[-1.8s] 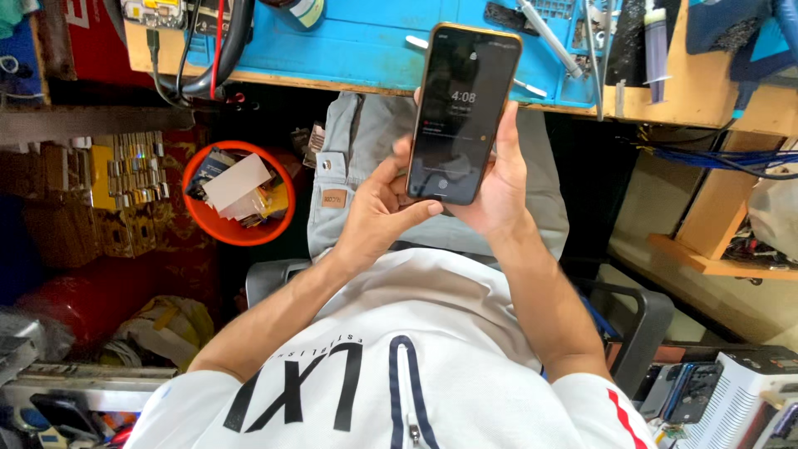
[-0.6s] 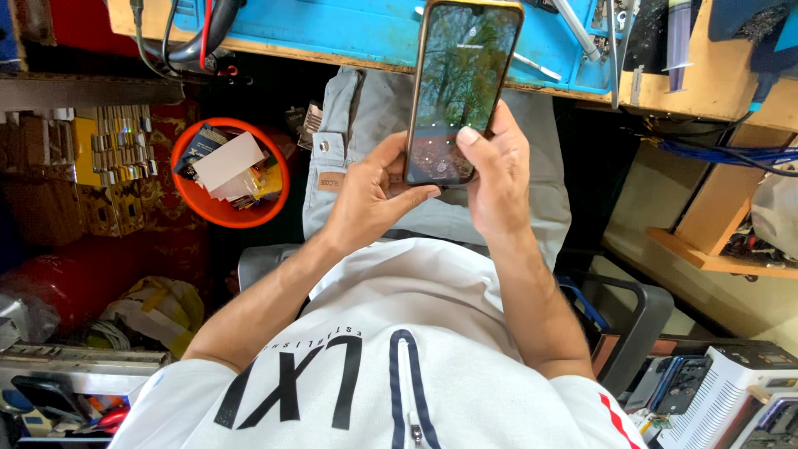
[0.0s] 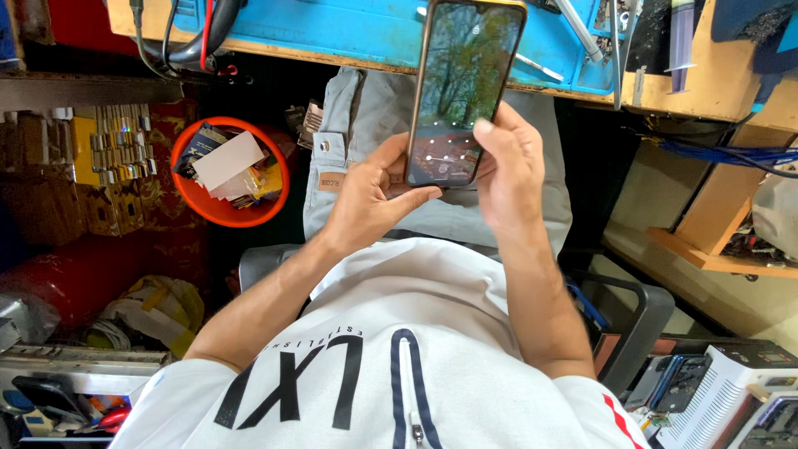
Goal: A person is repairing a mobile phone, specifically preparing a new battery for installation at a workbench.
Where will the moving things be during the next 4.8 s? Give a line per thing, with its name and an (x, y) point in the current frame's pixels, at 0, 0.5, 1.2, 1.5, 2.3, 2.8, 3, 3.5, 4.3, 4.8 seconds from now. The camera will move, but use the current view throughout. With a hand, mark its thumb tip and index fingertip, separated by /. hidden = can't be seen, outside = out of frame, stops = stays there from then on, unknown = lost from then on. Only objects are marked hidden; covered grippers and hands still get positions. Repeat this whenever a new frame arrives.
black smartphone in yellowish case: (464, 94) (435, 75) (398, 64) (410, 70) (406, 67) stops
thin metal pry tool: (521, 59) (521, 59) (501, 21) outside outside stops
left hand: (438, 191)/(433, 137) (429, 172)/(420, 122) (403, 149)/(392, 110) (409, 154)/(399, 114) (385, 150)/(396, 112) (381, 161)/(399, 116) (383, 162)/(402, 115) (387, 161)/(398, 110) (352, 107)/(387, 102) (351, 108)/(388, 106)
right hand: (465, 133)/(459, 106) (452, 149)/(449, 90) (514, 36)/(526, 42) (514, 34)/(521, 14) (445, 89)/(412, 63) (490, 116)/(466, 36) (469, 159)/(426, 111) (497, 158)/(487, 72) (485, 150)/(467, 81) (442, 133)/(410, 96)

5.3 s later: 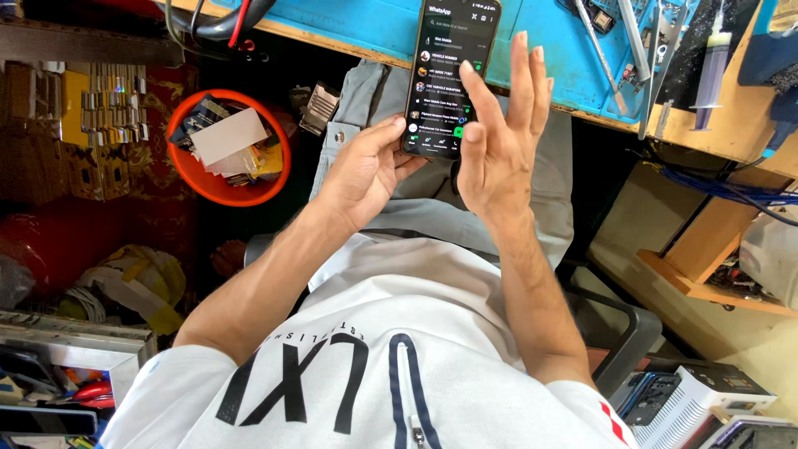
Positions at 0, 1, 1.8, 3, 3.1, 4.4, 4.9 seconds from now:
right hand: (475, 131)/(460, 71) (524, 166)/(475, 151) (525, 161)/(479, 140) (504, 146)/(458, 112) (506, 145)/(459, 110) (507, 151)/(473, 100) (441, 186)/(423, 131)

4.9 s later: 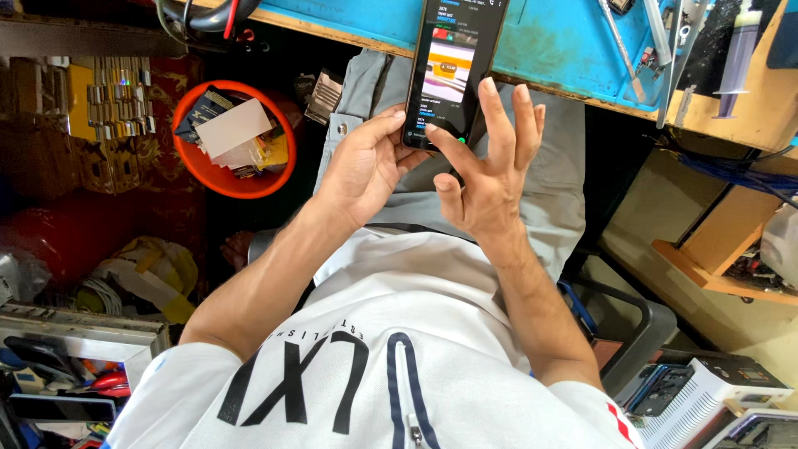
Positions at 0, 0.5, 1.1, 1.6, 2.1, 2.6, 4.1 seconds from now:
right hand: (445, 184)/(427, 125) (448, 181)/(431, 123) (442, 171)/(424, 116) (443, 170)/(425, 115) (451, 195)/(434, 145) (462, 175)/(444, 121) (500, 153)/(485, 94)

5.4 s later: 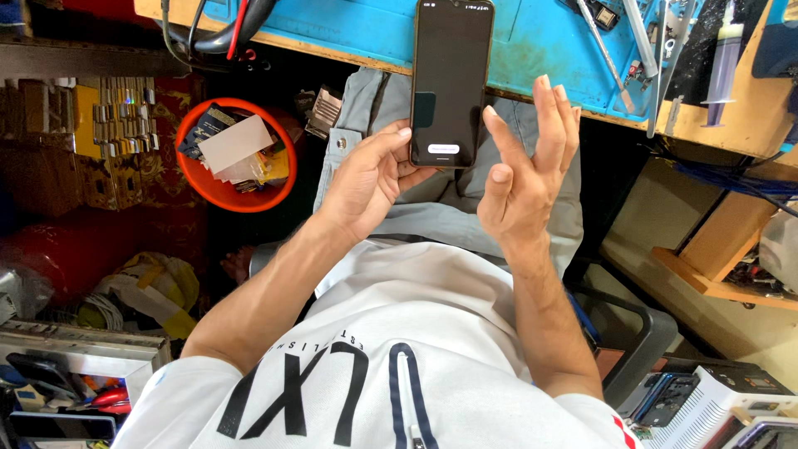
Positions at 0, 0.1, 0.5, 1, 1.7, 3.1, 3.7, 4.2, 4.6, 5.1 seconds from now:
right hand: (505, 171)/(485, 112) (503, 172)/(480, 113) (502, 171)/(475, 120) (503, 180)/(468, 144) (517, 175)/(477, 131) (490, 173)/(454, 159) (519, 181)/(475, 142) (466, 168)/(455, 101) (451, 126)/(444, 72) (453, 125)/(446, 70)

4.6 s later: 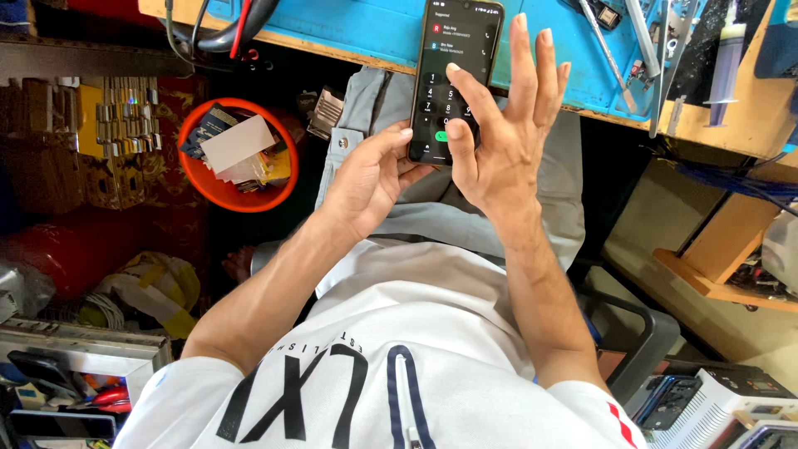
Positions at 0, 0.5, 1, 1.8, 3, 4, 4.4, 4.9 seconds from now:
black smartphone in yellowish case: (454, 81) (455, 80) (457, 81) (455, 83) (464, 53) outside outside outside
left hand: (408, 131)/(427, 122) (408, 132)/(428, 123) (411, 132)/(434, 124) (412, 134)/(429, 122) (409, 120)/(432, 108) (400, 124)/(423, 113) (380, 110)/(415, 102) (375, 219)/(408, 183)
right hand: (454, 126)/(447, 73) (456, 125)/(450, 70) (474, 126)/(479, 55) (474, 190)/(465, 130) (483, 141)/(471, 117) (494, 38)/(488, 16) (518, 79)/(499, 47) (460, 145)/(404, 198)

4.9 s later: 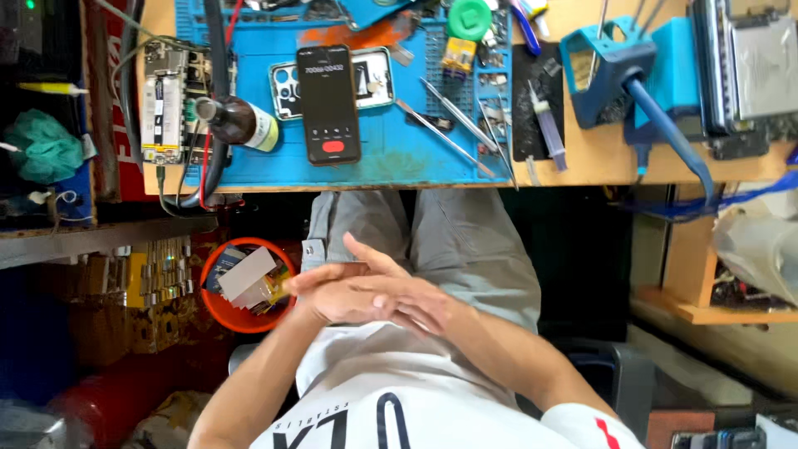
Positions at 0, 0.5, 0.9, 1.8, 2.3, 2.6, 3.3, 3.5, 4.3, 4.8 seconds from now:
phone battery with white label: hidden hidden hidden hidden (523, 174) (440, 174) (451, 178) (453, 183) (408, 168) (402, 170)
left hand: (282, 291)/(285, 256) (337, 195)/(351, 181) (377, 168)/(371, 141) (360, 178)/(355, 153) (389, 197)/(396, 182) (367, 208)/(373, 194) (364, 161)/(337, 129) (376, 159)/(337, 126) (357, 196)/(364, 178) (365, 193)/(374, 188)
right hand: (352, 226)/(304, 271) (443, 260)/(397, 257) outside outside (597, 189)/(501, 160) (489, 174)/(421, 175) (484, 185)/(443, 167) (486, 191)/(444, 174) (415, 194)/(426, 136) (412, 198)/(418, 134)

